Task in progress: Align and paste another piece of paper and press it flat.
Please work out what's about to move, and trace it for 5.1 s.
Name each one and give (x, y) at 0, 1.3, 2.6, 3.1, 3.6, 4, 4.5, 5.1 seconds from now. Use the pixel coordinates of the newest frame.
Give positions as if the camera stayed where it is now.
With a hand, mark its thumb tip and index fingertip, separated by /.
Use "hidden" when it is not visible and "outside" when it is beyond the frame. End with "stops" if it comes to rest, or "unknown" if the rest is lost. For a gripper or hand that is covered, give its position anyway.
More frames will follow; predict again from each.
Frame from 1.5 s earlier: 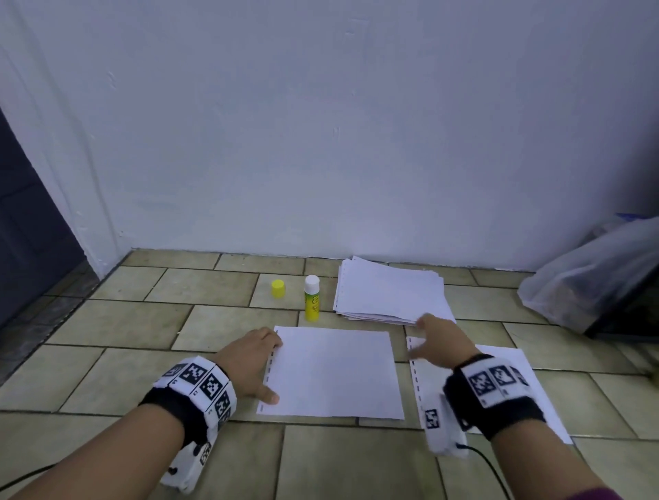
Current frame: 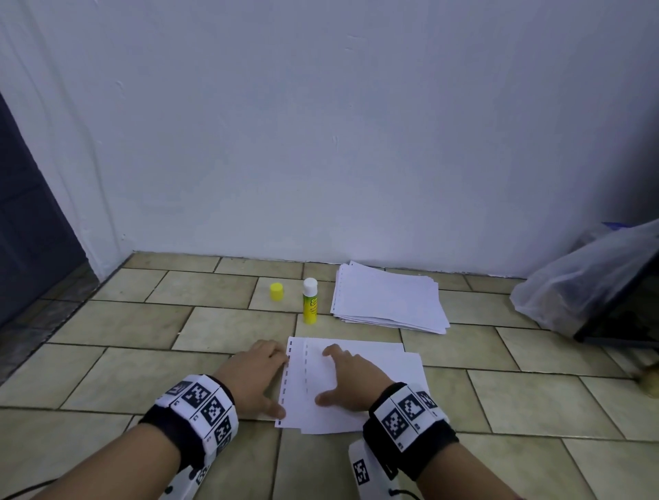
white perforated paper sheet: (366, 390) (349, 381) (347, 381) (348, 408) (369, 414) (369, 414) (385, 391) (375, 390)
left hand: (292, 408)/(294, 350) (289, 414)/(297, 355) (289, 404)/(294, 344) (315, 379)/(305, 359) (332, 402)/(328, 354) (333, 403)/(324, 359) (326, 411)/(323, 348) (325, 414)/(322, 353)
right hand: (313, 398)/(325, 350) (295, 388)/(310, 346) (341, 377)/(347, 337) (382, 383)/(385, 354) (330, 402)/(328, 349) (367, 398)/(377, 344) (345, 406)/(334, 354) (396, 392)/(406, 346)

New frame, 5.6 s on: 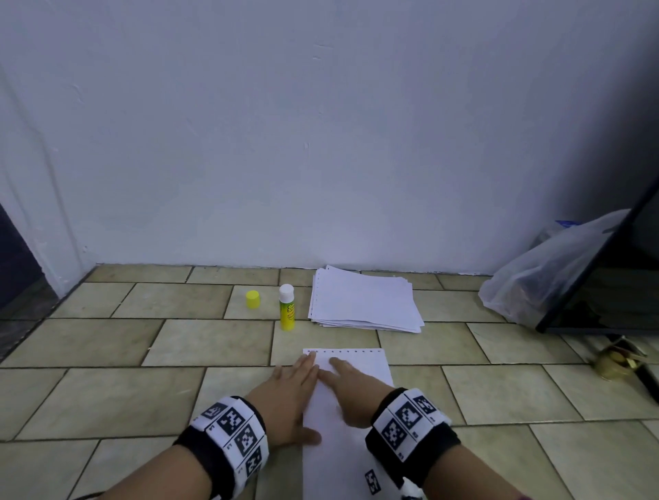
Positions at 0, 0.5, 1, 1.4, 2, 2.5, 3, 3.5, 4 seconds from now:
white perforated paper sheet: (352, 419) (352, 418) (352, 416) (346, 391) (347, 388) (345, 363) (394, 324) (365, 295) (364, 295)
left hand: (322, 429)/(319, 357) (323, 433)/(313, 360) (300, 416)/(311, 362) (299, 411)/(291, 360) (300, 410)/(289, 361) (300, 399)/(287, 359) (295, 409)/(289, 359) stops
right hand: (345, 406)/(319, 364) (359, 411)/(372, 353) (372, 405)/(340, 360) (382, 409)/(400, 344) (383, 404)/(390, 335) (403, 383)/(386, 372) (457, 348)/(440, 333) (414, 308)/(397, 306) (400, 319)/(417, 291)

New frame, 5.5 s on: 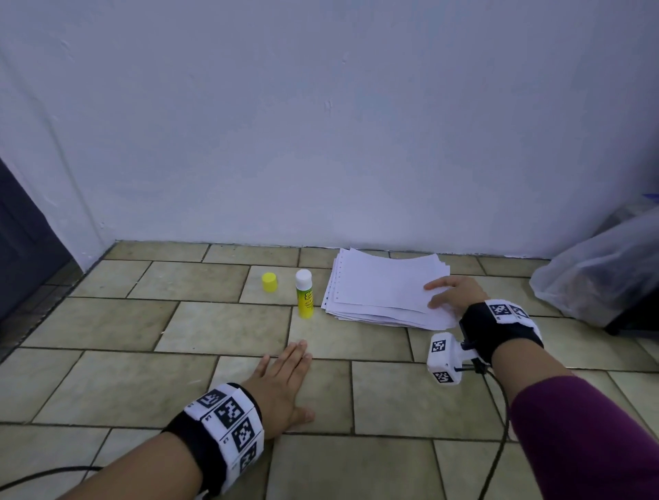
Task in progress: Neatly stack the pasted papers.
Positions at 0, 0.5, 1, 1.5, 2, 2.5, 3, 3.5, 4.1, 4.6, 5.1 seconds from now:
stack of white papers: (387, 289) (408, 369) (348, 365) (335, 390) (332, 387) (334, 384) (334, 397) (341, 398) (342, 393) (341, 397) (336, 401)
left hand: (313, 408)/(309, 346) (327, 399)/(322, 375) (280, 355)/(293, 349) (280, 383)/(290, 384) (292, 378)/(297, 370) (280, 372)/(291, 389) (270, 384)/(278, 409) (285, 398)/(290, 407) (279, 390)/(289, 410) (273, 388)/(286, 418) (271, 397)/(280, 421)
right hand: (432, 311)/(425, 294) (465, 389)/(441, 370) (403, 389)/(391, 386) (394, 396)/(390, 390) (379, 386)/(377, 372) (384, 388)/(375, 365) (389, 397)/(378, 387) (397, 391)/(384, 383) (400, 388)/(384, 389) (401, 389)/(383, 395) (396, 400)/(381, 405)

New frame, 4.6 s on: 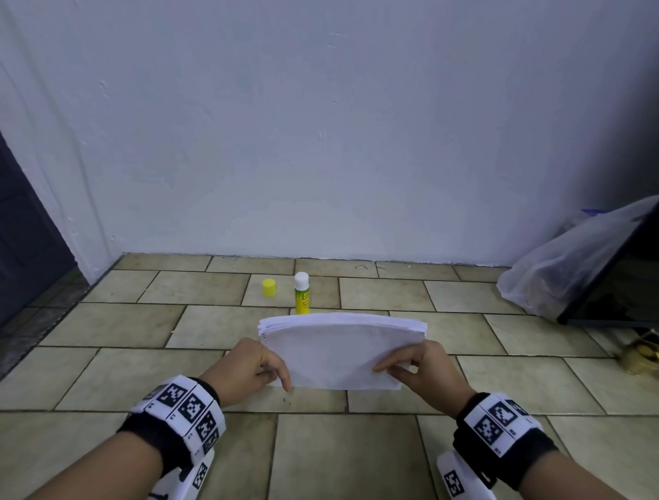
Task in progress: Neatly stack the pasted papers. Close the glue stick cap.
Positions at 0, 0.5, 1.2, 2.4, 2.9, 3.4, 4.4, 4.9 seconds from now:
stack of white papers: (340, 352) (335, 353) (333, 346) (334, 383) (332, 380) (330, 341) stops
yellow glue stick: (302, 295) (302, 295) (302, 295) (302, 295) (302, 295) (302, 295) (324, 271) (335, 259)
left hand: (276, 374)/(290, 393) (275, 382)/(286, 394) (269, 376)/(284, 363) (283, 408)/(299, 370) (288, 403)/(302, 364) (291, 302)/(286, 280) (324, 261)/(310, 240) (322, 245)/(309, 229)
right hand: (388, 370)/(373, 372) (384, 381)/(371, 382) (382, 370)/(370, 369) (383, 387)/(370, 369) (338, 414)/(329, 358) (337, 409)/(329, 369) (342, 319)/(336, 333) (338, 297)/(353, 282)

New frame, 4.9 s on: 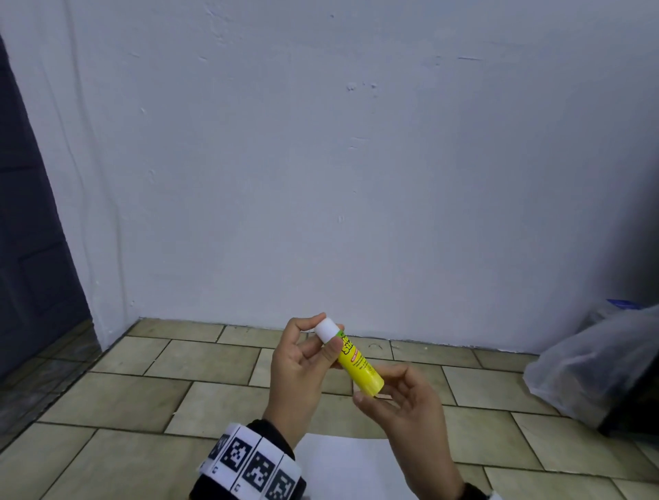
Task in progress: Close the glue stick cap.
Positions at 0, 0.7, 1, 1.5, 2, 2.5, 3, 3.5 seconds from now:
yellow glue stick: (350, 357) (343, 344) (332, 344) (275, 340) (274, 341) (305, 333) (327, 350) (333, 354)
yellow glue cap: hidden hidden hidden hidden hidden (351, 307) (356, 344) (362, 346)
left hand: (338, 341)/(325, 321) (328, 331)/(320, 316) (316, 322)/(312, 315) (271, 311)/(274, 286) (289, 345)/(284, 320) (315, 347)/(316, 323) (333, 369)/(336, 338) (345, 371)/(350, 347)
right hand: (352, 397)/(368, 380) (370, 376)/(365, 364) (346, 382)/(354, 369) (330, 379)/(330, 358) (295, 384)/(282, 363) (356, 322)/(352, 303) (360, 326)/(368, 351) (364, 349)/(361, 320)

